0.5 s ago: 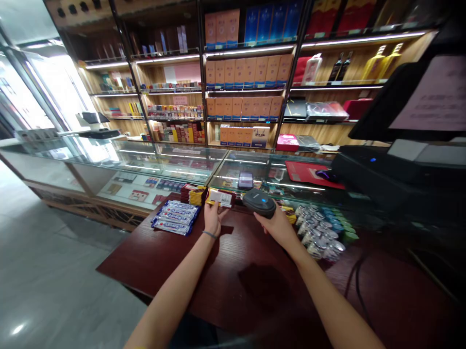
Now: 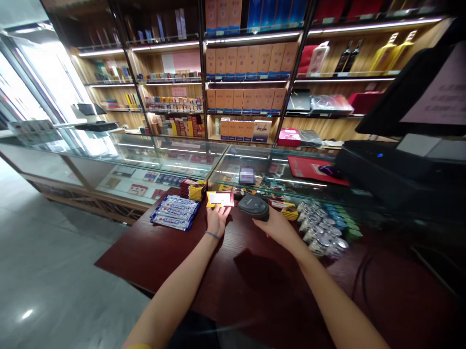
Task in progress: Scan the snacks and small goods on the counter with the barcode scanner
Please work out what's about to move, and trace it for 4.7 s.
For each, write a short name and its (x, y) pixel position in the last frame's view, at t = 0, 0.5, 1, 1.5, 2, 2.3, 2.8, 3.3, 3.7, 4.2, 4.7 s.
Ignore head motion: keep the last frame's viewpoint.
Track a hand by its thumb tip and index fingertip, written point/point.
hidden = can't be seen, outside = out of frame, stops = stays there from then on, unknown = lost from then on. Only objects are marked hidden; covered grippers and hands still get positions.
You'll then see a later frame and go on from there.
black handheld barcode scanner: (254, 207) (258, 203) (294, 192) (342, 188) (350, 188) (341, 186) (292, 189) (246, 206) (247, 205) (258, 200) (248, 209)
small yellow and maroon box: (221, 199) (222, 198) (250, 193) (291, 204) (290, 203) (291, 202) (288, 203) stops
small yellow and maroon box: (194, 183) (194, 183) (194, 183) (194, 183) (194, 183) (194, 183) (194, 183) (197, 183) (199, 185) (222, 192) (219, 198)
left hand: (219, 203)/(215, 198) (223, 203)/(217, 198) (248, 199)/(248, 195) (288, 214)/(292, 211) (287, 214)/(294, 210) (283, 211)/(290, 202) (227, 190)/(231, 185) (194, 194)/(200, 182) (197, 191)/(203, 186) (218, 195)/(218, 193) (214, 201)/(215, 197)
right hand: (253, 219)/(253, 208) (258, 215)/(258, 204) (288, 203)/(290, 194) (329, 196)/(333, 199) (336, 197)/(343, 199) (326, 195)/(334, 201) (282, 200)/(288, 208) (243, 219)/(244, 205) (245, 218)/(245, 205) (254, 211)/(258, 197) (247, 222)/(248, 211)

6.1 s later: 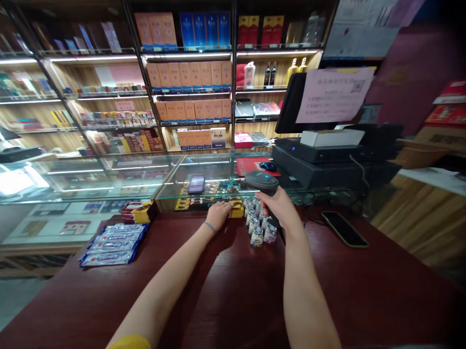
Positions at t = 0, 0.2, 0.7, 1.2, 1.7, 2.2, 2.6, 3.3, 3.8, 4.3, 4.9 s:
black handheld barcode scanner: (261, 182) (263, 182) (257, 181) (214, 196) (177, 225) (179, 225) (182, 221) (178, 230) (211, 199) (255, 184) (257, 182)
blue and white snack stick packet: hidden hidden hidden hidden (109, 243) (109, 245) (136, 222) (151, 224) (180, 218) (230, 226) (226, 221)
left hand: (229, 210)/(235, 206) (232, 210)/(238, 206) (225, 212)/(229, 201) (167, 221)/(169, 211) (117, 247)/(125, 233) (113, 250)/(124, 240) (134, 222)/(132, 222) (152, 225)/(151, 224) (180, 222)/(183, 216) (225, 228)/(228, 225) (233, 228)/(235, 220)
right hand: (254, 193)/(260, 191) (256, 192)/(262, 191) (248, 192)/(256, 199) (205, 207)/(214, 215) (172, 241)/(177, 231) (174, 240)/(178, 230) (177, 235)/(182, 219) (179, 245)/(177, 227) (207, 212)/(211, 201) (246, 194)/(255, 199) (248, 193)/(256, 199)

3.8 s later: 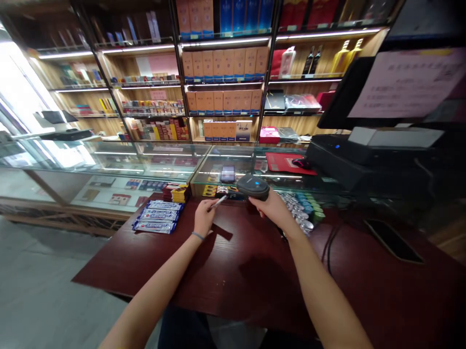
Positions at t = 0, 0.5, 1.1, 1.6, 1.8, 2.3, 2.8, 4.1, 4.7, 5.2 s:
black handheld barcode scanner: (253, 187) (306, 177) (308, 175) (274, 178) (254, 185) (220, 205) hidden (242, 191) (307, 175) (318, 174)
small yellow and maroon box: (177, 187) (177, 187) (177, 187) (177, 187) (177, 187) (177, 187) (182, 190) (206, 194) (260, 194) (267, 193)
blue and white snack stick packet: (218, 202) (261, 217) (257, 212) stops
left hand: (216, 206)/(219, 201) (255, 218)/(259, 216) (263, 219)/(265, 212) (222, 199)/(225, 196) (196, 196)/(199, 190) (174, 200)/(180, 188) (180, 195)/(185, 189) (208, 200)/(204, 196) (253, 200)/(259, 194) (265, 203)/(270, 197)
right hand: (249, 199)/(252, 190) (295, 186)/(303, 192) (297, 185)/(304, 192) (264, 189)/(271, 197) (246, 195)/(253, 200) (216, 217)/(217, 209) unknown

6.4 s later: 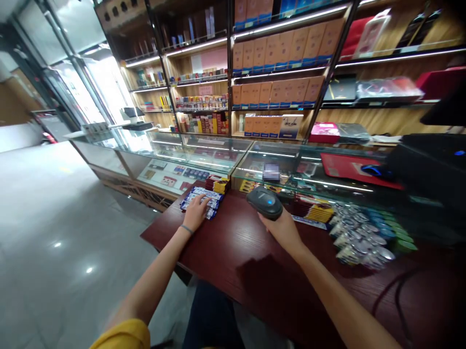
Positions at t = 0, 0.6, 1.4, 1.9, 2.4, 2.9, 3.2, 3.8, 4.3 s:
black handheld barcode scanner: (265, 203) (251, 212) (274, 201) (279, 201) (364, 186) (408, 186) (395, 185) (288, 192) (248, 217)
blue and white snack stick packet: (202, 202) (201, 204) (243, 200) (244, 201) (300, 219) (317, 224) (317, 224) (313, 225) (313, 225)
left hand: (206, 207)/(212, 198) (201, 207)/(207, 202) (243, 196)/(245, 192) (244, 197)/(245, 193) (284, 220)/(293, 211) (303, 225)/(309, 222) (302, 224)/(308, 219) (227, 208)/(231, 201) (199, 215)/(203, 208)
right hand: (259, 215)/(261, 205) (249, 225)/(250, 208) (271, 213)/(275, 198) (279, 212)/(280, 196) (345, 197)/(350, 195) (382, 198)/(391, 203) (371, 195)/(381, 204) (279, 205)/(282, 207) (246, 229)/(246, 213)

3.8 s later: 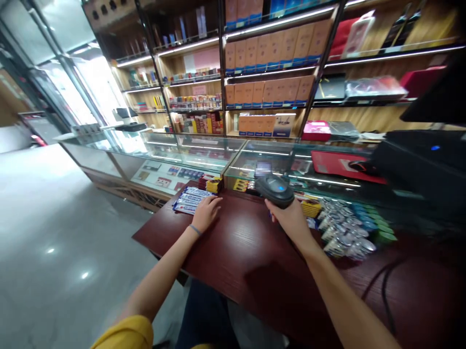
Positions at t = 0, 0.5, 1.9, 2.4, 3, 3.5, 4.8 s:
black handheld barcode scanner: (275, 189) (238, 215) (267, 196) (330, 178) (386, 177) (348, 176) (250, 205)
blue and white snack stick packet: hidden (190, 210) (236, 193) (280, 209) (298, 221) (295, 225) (295, 225)
left hand: (219, 207)/(223, 199) (191, 214)/(196, 207) (236, 191)/(237, 189) (269, 214)/(272, 207) (289, 224)/(297, 223) (265, 216)/(270, 209) (203, 206)/(207, 206)
right hand: (265, 201)/(269, 203) (236, 227)/(236, 211) (267, 208)/(270, 194) (318, 190)/(322, 183) (362, 188)/(371, 194) (330, 189)/(337, 196) (248, 217)/(249, 203)

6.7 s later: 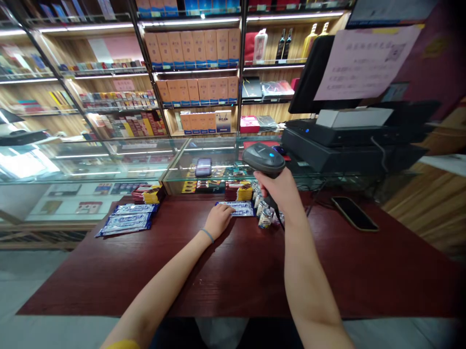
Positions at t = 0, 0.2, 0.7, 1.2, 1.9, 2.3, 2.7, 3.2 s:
black handheld barcode scanner: (264, 160) (263, 160) (250, 163) (195, 197) (181, 214) (192, 202) (198, 201) (233, 172)
blue and white snack stick packet: (123, 230) (123, 230) (123, 230) (123, 230) (122, 231) (159, 206) (167, 211) (202, 202)
left hand: (231, 215)/(235, 213) (232, 217)/(237, 212) (220, 212)/(222, 204) (142, 223)/(146, 213) (126, 229)/(133, 222) (160, 206)/(162, 201) (169, 210)/(171, 205) (198, 210)/(203, 203)
right hand: (253, 172)/(259, 175) (251, 172)/(258, 175) (240, 176)/(247, 181) (190, 210)/(193, 200) (180, 228)/(180, 213) (192, 216)/(192, 199) (200, 214)/(197, 199) (226, 185)/(231, 185)

